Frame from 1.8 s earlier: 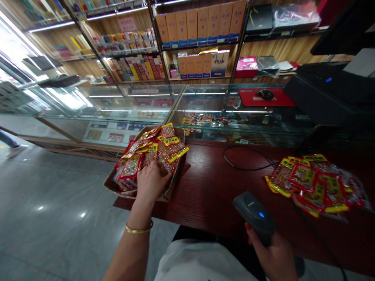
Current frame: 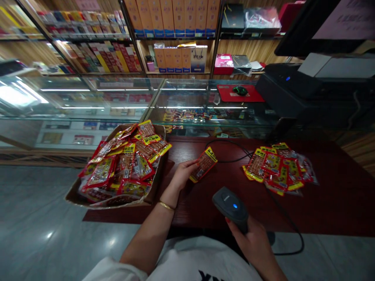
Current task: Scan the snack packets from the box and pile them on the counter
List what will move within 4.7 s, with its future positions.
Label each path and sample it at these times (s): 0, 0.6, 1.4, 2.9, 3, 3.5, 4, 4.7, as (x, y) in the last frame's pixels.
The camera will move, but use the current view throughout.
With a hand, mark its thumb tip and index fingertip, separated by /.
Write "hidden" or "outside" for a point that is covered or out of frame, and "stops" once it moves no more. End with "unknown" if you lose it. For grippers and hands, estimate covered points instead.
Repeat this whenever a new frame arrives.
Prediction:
black handheld barcode scanner: (231, 208) (234, 206) (242, 207) (242, 207) (242, 208) (242, 208) (237, 208) (229, 206)
yellow-edged snack packet: (203, 165) (204, 161) (274, 167) stops
left hand: (201, 165)/(201, 161) (202, 164)/(202, 159) (167, 163)/(171, 155) (190, 168)/(190, 165) (194, 174)/(192, 168) (189, 173)/(193, 166) (192, 174)/(189, 162) (188, 167)/(183, 165)
right hand: (229, 219)/(227, 212) (233, 216)/(231, 209) (236, 218)/(237, 224) (235, 219)/(234, 223) (234, 219)/(234, 222) (234, 220)/(235, 220) (231, 220)/(231, 220) (225, 217)/(224, 212)

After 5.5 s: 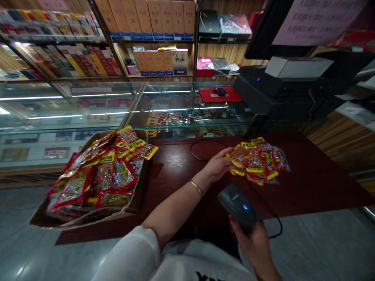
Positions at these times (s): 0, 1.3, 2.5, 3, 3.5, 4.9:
black handheld barcode scanner: (238, 207) (221, 204) (221, 203) (220, 202) stops
yellow-edged snack packet: (238, 155) (248, 155) stops
red-edged snack packet: (123, 174) (103, 168) (176, 164) (175, 164) (175, 164) (178, 165)
left hand: (234, 160)/(231, 151) (101, 176)/(105, 171) (180, 167)/(179, 162) (177, 166)/(175, 163) (178, 166)/(176, 163) (179, 168)/(180, 162)
right hand: (230, 216)/(230, 221) (214, 216)/(218, 221) (215, 216)/(218, 223) (214, 214)/(217, 221) (214, 214)/(218, 220) (214, 213)/(215, 209)

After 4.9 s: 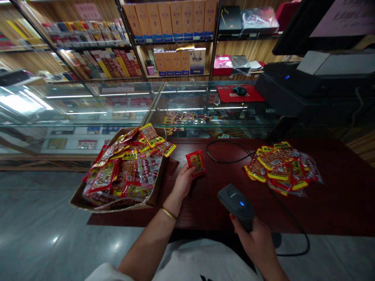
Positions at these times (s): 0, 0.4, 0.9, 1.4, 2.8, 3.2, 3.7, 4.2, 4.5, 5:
black handheld barcode scanner: (237, 205) (234, 204) (245, 205) (265, 214) (244, 208) (234, 210) (234, 211) (258, 214) (255, 213) (232, 208)
red-edged snack packet: (196, 163) (198, 165) (217, 165) (296, 164) stops
clear snack packet with red label: (148, 169) (148, 169) (148, 169) (148, 169) (206, 159) (205, 168) (208, 168) (261, 157) (284, 156) (284, 156)
clear snack packet with red label: hidden hidden hidden hidden (149, 163) (149, 163) (149, 163) (149, 163) (149, 163) (140, 167)
left hand: (197, 167)/(197, 161) (199, 167)/(198, 162) (218, 165)/(219, 164) (251, 162)/(254, 152) (210, 163)/(208, 156) (208, 167)/(208, 161) (207, 166)/(209, 160) (263, 157)/(265, 157) (243, 161)/(248, 155) (144, 169)/(152, 157)
right hand: (232, 217)/(232, 212) (230, 216)/(231, 213) (241, 215)/(239, 211) (257, 221)/(255, 228) (240, 218)/(240, 219) (235, 222)/(231, 210) (235, 222)/(230, 211) (255, 224)/(250, 219) (250, 224)/(248, 225) (229, 220)/(230, 224)

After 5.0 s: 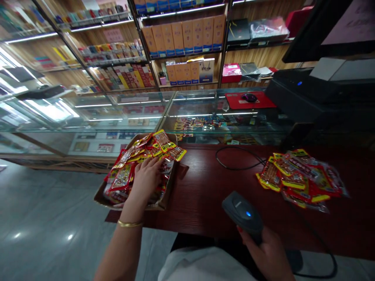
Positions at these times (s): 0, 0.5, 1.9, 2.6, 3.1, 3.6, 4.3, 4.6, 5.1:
black handheld barcode scanner: (243, 215) (251, 214) (255, 208) (255, 208) (254, 208) (253, 208) (255, 208) (270, 215) (269, 214)
clear snack packet with red label: (154, 169) (199, 169) (214, 171) (215, 172) (215, 172) (214, 172) (217, 169) (275, 163) (301, 157)
left hand: (157, 172)/(164, 161) (199, 166)/(198, 163) (213, 175)/(215, 170) (213, 175)/(216, 171) (212, 175)/(216, 171) (213, 176)/(216, 171) (215, 171)/(213, 168) (268, 164)/(268, 162) (211, 166)/(215, 161)
right hand: (240, 227)/(241, 232) (246, 226)/(248, 236) (250, 219)/(249, 222) (250, 219)/(250, 219) (250, 219)/(250, 215) (250, 218)/(250, 214) (253, 219)/(251, 213) (265, 225)/(261, 218) (263, 224)/(262, 230)

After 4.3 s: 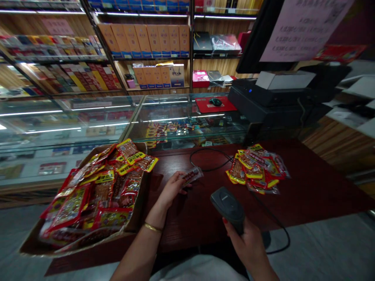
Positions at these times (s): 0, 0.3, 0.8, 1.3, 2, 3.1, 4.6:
black handheld barcode scanner: (228, 208) (241, 212) (240, 210) (226, 211) (232, 211) (222, 210) (224, 212)
clear snack packet with red label: (191, 176) (239, 162) (258, 153) stops
yellow-edged snack packet: (128, 149) (128, 149) (128, 149) (128, 151) (189, 180) (188, 174) (229, 158)
left hand: (190, 177)/(188, 175) (235, 163)/(235, 161) (183, 175)/(188, 168) (143, 167)/(152, 163) (186, 178)/(185, 175) (184, 175)/(187, 170) (117, 174)/(122, 175)
right hand: (226, 220)/(225, 213) (236, 222)/(234, 216) (236, 222)/(237, 227) (221, 224)/(224, 226) (227, 224)/(230, 231) (221, 224)/(220, 220) (220, 229)/(223, 233)

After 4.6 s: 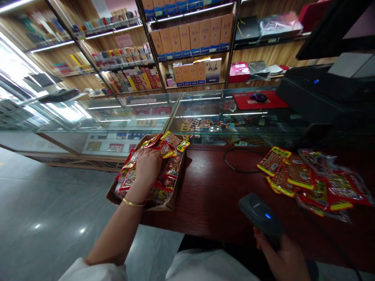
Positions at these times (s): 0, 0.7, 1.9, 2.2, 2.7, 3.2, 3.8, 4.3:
black handheld barcode scanner: (261, 217) (271, 218) (258, 213) (258, 213) (257, 212) (276, 226) (266, 214) (269, 217)
yellow-edged snack packet: (156, 151) (218, 167) (219, 162) (219, 162) (221, 163) (284, 160) stops
yellow-edged snack packet: hidden (168, 152) (168, 152) (168, 152) (168, 152) (168, 152) (167, 153) (194, 156)
left hand: (161, 157)/(164, 159) (214, 167)/(218, 164) (214, 165)/(213, 161) (214, 165)/(212, 162) (215, 166)/(215, 162) (279, 164)/(280, 163) (163, 161)/(171, 151) (185, 151)/(186, 148)
right hand: (256, 231)/(258, 238) (263, 231)/(263, 240) (254, 224)/(253, 228) (254, 224)/(255, 231) (255, 225)/(254, 226) (270, 236)/(270, 240) (259, 229)/(256, 229) (260, 229)/(258, 236)

